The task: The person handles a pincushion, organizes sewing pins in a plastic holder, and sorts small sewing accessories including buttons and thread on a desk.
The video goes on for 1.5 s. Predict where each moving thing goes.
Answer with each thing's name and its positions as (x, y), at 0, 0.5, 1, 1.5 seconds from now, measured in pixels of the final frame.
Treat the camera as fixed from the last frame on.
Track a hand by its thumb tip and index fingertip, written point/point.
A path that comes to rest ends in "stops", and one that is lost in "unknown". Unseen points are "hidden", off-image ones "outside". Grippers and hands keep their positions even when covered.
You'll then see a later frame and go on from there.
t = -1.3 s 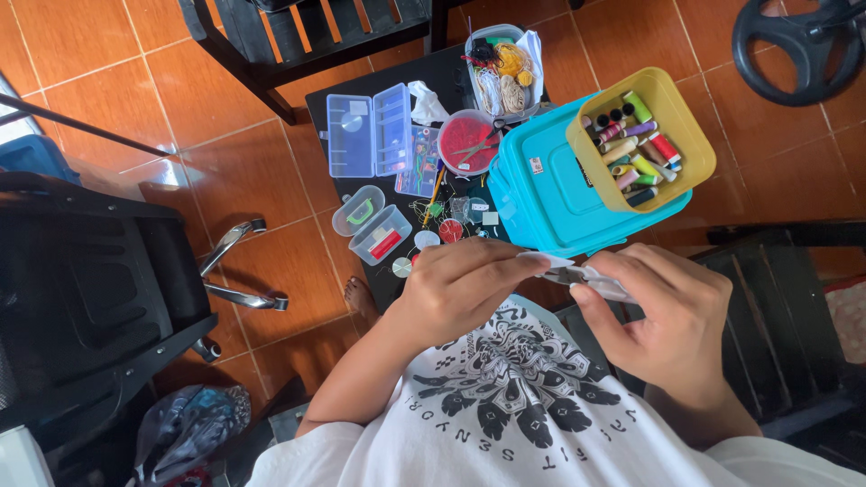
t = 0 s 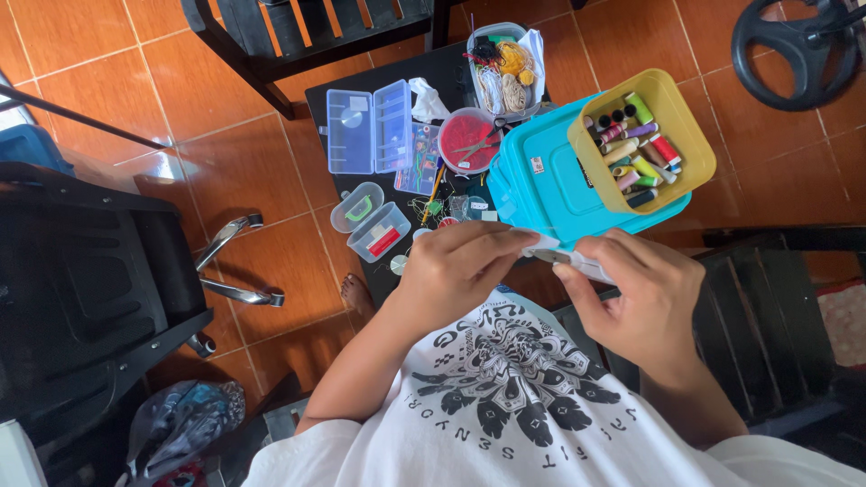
small white and dark fabric piece: (563, 257) (551, 262) stops
left hand: (515, 248)/(530, 238) (524, 269)/(531, 242) stops
right hand: (560, 264)/(581, 254) (553, 276)/(561, 261) (543, 270)/(555, 257) (546, 273)/(558, 268)

